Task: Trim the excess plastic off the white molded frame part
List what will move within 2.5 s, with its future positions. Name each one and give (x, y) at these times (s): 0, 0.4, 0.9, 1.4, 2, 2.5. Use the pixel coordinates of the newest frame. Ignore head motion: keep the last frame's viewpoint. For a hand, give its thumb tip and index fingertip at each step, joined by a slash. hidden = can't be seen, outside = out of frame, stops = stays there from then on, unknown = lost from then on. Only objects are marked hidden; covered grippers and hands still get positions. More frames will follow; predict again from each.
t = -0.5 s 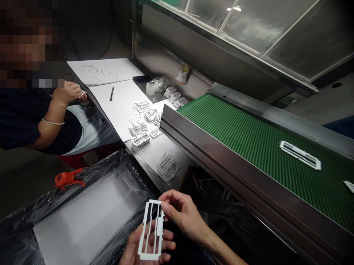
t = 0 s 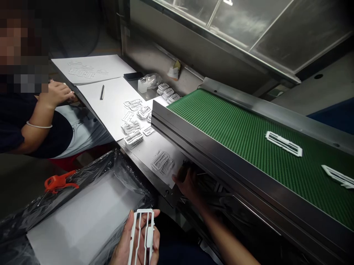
white molded plastic frame: (142, 238) (144, 246) (149, 256) (149, 259) (145, 254) (146, 253)
cream-handled cutting nippers: hidden (191, 178) (181, 229) (180, 232) (188, 207) (194, 205)
left hand: (137, 211)/(159, 213) (143, 217)/(162, 220) (149, 224)/(169, 248) (148, 227)/(169, 254) (144, 224)/(165, 221) (146, 220)/(166, 218)
right hand: (176, 175)/(188, 168) (186, 182)/(185, 180) (197, 243)/(180, 217) (196, 240)/(192, 232) (192, 219)/(190, 217) (189, 211)/(186, 204)

